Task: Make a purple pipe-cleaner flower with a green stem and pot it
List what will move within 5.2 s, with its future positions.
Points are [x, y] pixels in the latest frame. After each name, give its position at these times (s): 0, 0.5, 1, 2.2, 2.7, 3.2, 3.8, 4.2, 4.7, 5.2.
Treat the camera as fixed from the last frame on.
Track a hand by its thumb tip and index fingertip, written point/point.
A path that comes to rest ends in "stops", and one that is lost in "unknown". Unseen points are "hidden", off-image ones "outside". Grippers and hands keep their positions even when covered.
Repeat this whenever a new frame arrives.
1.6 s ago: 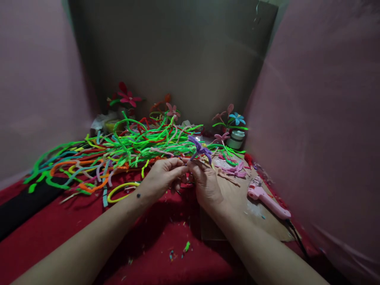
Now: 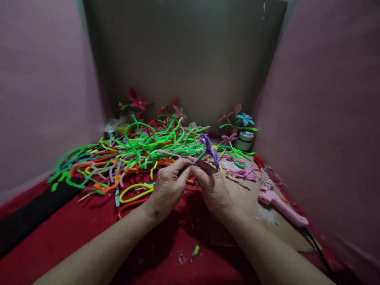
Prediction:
left hand: [193, 168]/[197, 168] [196, 166]/[196, 171] [192, 171]/[198, 168] [190, 167]/[192, 172] [193, 168]/[195, 176] [195, 169]/[200, 166] [197, 165]/[197, 166] [197, 167]/[195, 171] stops

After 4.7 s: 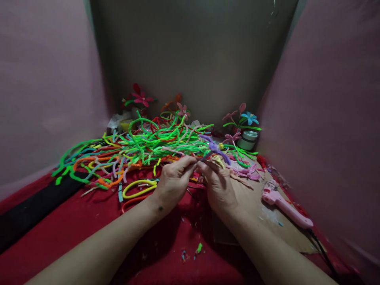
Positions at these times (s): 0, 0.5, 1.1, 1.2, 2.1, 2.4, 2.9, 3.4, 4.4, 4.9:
purple pipe-cleaner flower: [214, 150] [213, 145] [215, 148] [217, 147] [220, 144] [221, 144] [219, 146] [219, 144] [222, 141] [247, 129]
small clear tape roll: [205, 174] [204, 175] [207, 176] hidden hidden hidden hidden hidden hidden [231, 157]
left hand: [198, 166]/[202, 167] [200, 164]/[199, 167] [201, 168]/[199, 175] [202, 168]/[198, 175] [202, 166]/[199, 172] [205, 170]/[203, 184] [203, 168]/[198, 173] [206, 171]/[205, 178] [202, 167]/[198, 172] [206, 170]/[203, 177]

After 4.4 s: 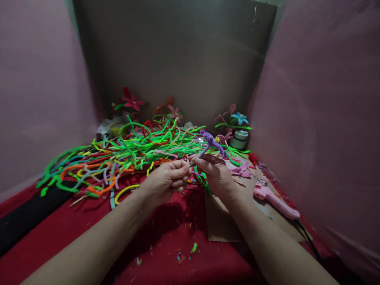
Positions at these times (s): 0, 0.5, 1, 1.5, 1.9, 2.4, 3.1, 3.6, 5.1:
purple pipe-cleaner flower: [211, 142] [234, 129] [245, 129] [238, 135] [228, 137] [222, 137] [210, 143] [202, 147] [200, 148]
small clear tape roll: hidden [221, 156] [230, 156] [224, 157] [216, 161] [215, 165] hidden hidden hidden
green pipe-cleaner leaf: hidden [203, 169] [207, 165] [188, 123] [180, 117] [205, 154] [180, 141] [184, 144] [194, 150]
left hand: [194, 168]/[191, 173] [199, 171]/[197, 177] [211, 171]/[204, 174] [189, 140]/[182, 145] [175, 134]/[169, 137] [199, 169]/[192, 176] [189, 166]/[184, 169] [192, 167]/[184, 166] [192, 171]/[194, 167]
right hand: [197, 160]/[193, 158] [222, 146]/[215, 145] [230, 144]/[225, 142] [226, 146]/[222, 146] [216, 151]/[211, 149] [213, 157]/[205, 156] [199, 163]/[197, 163] [192, 170]/[191, 168] [193, 168]/[190, 165]

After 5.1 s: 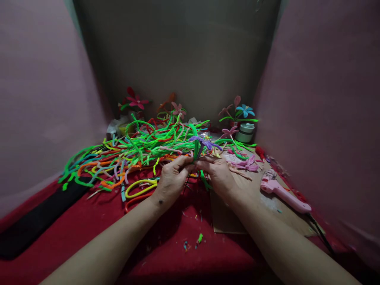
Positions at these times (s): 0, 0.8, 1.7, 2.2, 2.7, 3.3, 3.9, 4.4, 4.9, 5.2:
purple pipe-cleaner flower: [202, 142] [203, 143] [201, 139] [200, 140] [201, 141] [200, 138] [205, 142] [208, 139] [202, 133] [208, 143]
green pipe-cleaner leaf: [197, 145] [196, 141] [196, 146] [195, 146] [203, 146] [205, 145] [213, 152] [218, 147] [209, 140] [200, 138]
left hand: [195, 165]/[197, 161] [190, 163]/[194, 159] [190, 163]/[194, 162] [194, 162]/[191, 169] [195, 164]/[190, 173] [195, 164]/[192, 171] [195, 176]/[192, 181] [198, 168]/[197, 174] [195, 165]/[190, 175] [195, 171]/[190, 180]
right hand: [195, 162]/[192, 160] [195, 163]/[187, 162] [193, 160]/[188, 159] [192, 163]/[190, 158] [192, 164]/[190, 159] [193, 163]/[191, 157] [192, 172]/[186, 160] [194, 164]/[191, 154] [193, 163]/[191, 156] [193, 168]/[188, 158]

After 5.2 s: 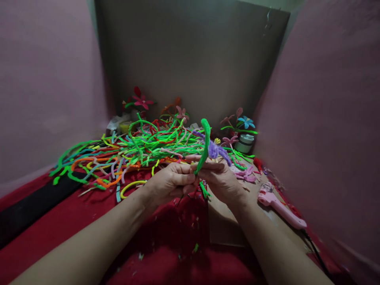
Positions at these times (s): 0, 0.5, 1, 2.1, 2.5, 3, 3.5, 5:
purple pipe-cleaner flower: [214, 150] [212, 151] [214, 148] [211, 147] [207, 140] [213, 141] [214, 144] [207, 139]
green pipe-cleaner leaf: [206, 144] [203, 136] [211, 136] [222, 150] [219, 147] [216, 148] [207, 141] [213, 146]
left hand: [198, 177]/[192, 185] [196, 172]/[195, 178] [200, 175]/[198, 182] [197, 173]/[197, 174] [200, 170]/[190, 180] [197, 172]/[198, 175] [199, 170]/[192, 180] [197, 171]/[190, 176]
right hand: [197, 174]/[193, 163] [197, 166]/[198, 162] [199, 169]/[199, 163] [199, 166]/[196, 165] [197, 170]/[195, 163] stops

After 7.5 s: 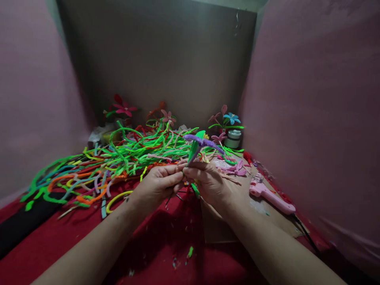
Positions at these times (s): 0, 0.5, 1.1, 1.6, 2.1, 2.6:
purple pipe-cleaner flower: [201, 142] [195, 141] [191, 138] [193, 139] [200, 143] [199, 143]
green pipe-cleaner leaf: [197, 146] [202, 139] [198, 148] [201, 147] [198, 144] [194, 143]
left hand: [188, 175]/[188, 180] [182, 172]/[181, 178] [185, 175]/[182, 180] [184, 173]/[181, 181] [186, 175]/[184, 183] [179, 173]/[180, 181]

